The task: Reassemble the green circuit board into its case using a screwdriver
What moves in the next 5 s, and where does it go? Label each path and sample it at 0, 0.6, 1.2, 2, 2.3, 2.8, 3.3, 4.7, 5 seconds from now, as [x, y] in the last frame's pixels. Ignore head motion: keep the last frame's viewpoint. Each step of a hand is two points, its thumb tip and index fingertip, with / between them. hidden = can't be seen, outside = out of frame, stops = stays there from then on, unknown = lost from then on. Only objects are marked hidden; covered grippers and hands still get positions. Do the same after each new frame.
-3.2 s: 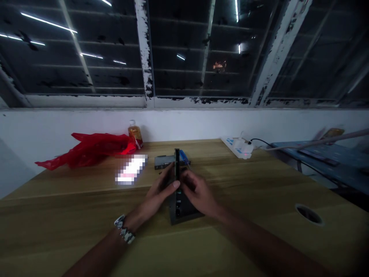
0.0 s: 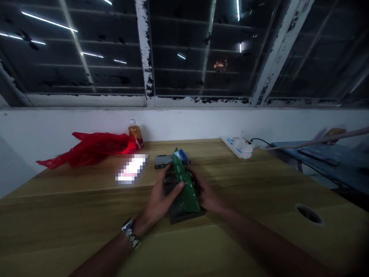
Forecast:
green circuit board: [186, 182] [181, 174] [179, 170] [172, 182] [174, 176] [178, 182] [184, 185] [185, 194] [181, 184]
left hand: [181, 181]/[173, 164] [169, 173]/[170, 166] [169, 175]/[165, 173] [165, 180]/[163, 182] [170, 183]/[166, 181] [168, 174]/[165, 177] [182, 178]/[171, 165] unknown

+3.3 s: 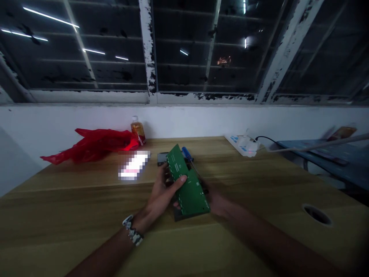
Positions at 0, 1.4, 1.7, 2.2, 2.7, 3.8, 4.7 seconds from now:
green circuit board: [187, 183] [188, 192] [184, 182] [182, 175] [179, 168] [183, 178] [172, 179]

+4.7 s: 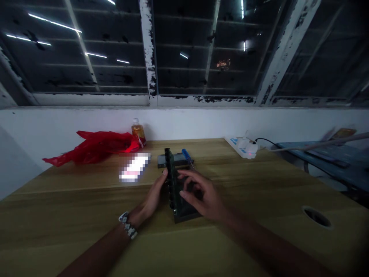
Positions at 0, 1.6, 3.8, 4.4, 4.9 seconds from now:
green circuit board: [172, 181] [189, 185] [190, 181] [181, 177] [180, 179]
right hand: [182, 192]/[179, 173] [190, 175]/[188, 164] [188, 178]/[188, 172] [182, 187]/[184, 165] [180, 189]/[181, 168]

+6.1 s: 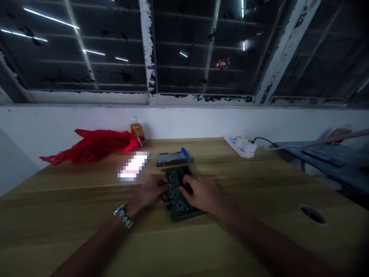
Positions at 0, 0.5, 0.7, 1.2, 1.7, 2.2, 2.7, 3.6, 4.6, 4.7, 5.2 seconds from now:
green circuit board: [180, 193] [182, 194] [182, 193] [183, 194] [188, 193] stops
blue-handled screwdriver: [190, 161] [190, 161] [190, 161] [190, 161] [190, 161] [190, 161] [191, 160] [188, 153] [198, 148] stops
left hand: [175, 186]/[170, 189] [163, 193]/[172, 197] [162, 192]/[170, 197] [162, 191]/[172, 193] [163, 185]/[171, 184] [163, 170]/[165, 170] [165, 170]/[165, 172] [169, 174]/[168, 177] [170, 172]/[168, 179] stops
right hand: [183, 188]/[186, 185] [182, 188]/[185, 188] [182, 187]/[185, 187] [184, 187]/[187, 187] [198, 167]/[207, 179] [197, 170]/[198, 172] [192, 169]/[198, 174] [183, 163]/[185, 168] [186, 156]/[186, 161] stops

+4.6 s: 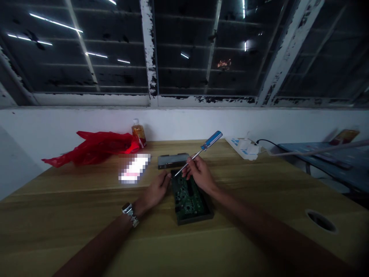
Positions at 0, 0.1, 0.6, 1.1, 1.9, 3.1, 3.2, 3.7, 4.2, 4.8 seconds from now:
blue-handled screwdriver: [200, 152] [200, 152] [201, 152] [200, 151] [198, 152] [190, 150] [189, 150] [187, 146] [187, 137] [179, 146]
left hand: [171, 174]/[170, 182] [171, 174]/[170, 181] [172, 174]/[171, 182] [176, 181]/[173, 184] [175, 183]/[173, 187] [174, 184]/[175, 186] [174, 184]/[175, 186] [177, 180]/[178, 182] [175, 170]/[180, 171] [177, 169]/[179, 168]
right hand: [188, 158]/[188, 163] [188, 158]/[188, 162] [188, 158]/[189, 163] [187, 159]/[188, 163] [185, 162]/[186, 166] [178, 163]/[181, 169] [177, 163]/[181, 171] [179, 159]/[180, 163] [181, 148]/[184, 152] [173, 155]/[175, 158]

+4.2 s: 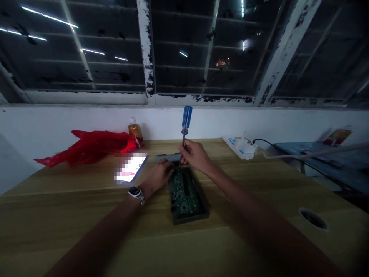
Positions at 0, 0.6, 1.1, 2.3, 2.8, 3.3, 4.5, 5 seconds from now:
blue-handled screwdriver: [184, 136] [176, 145] [175, 147] stops
right hand: [178, 147]/[181, 152] [170, 154]/[172, 158] [169, 156]/[171, 159] [172, 155]/[171, 154] [172, 154]/[177, 156] [173, 154]/[171, 155] [171, 155]/[169, 154] [170, 154]/[178, 157]

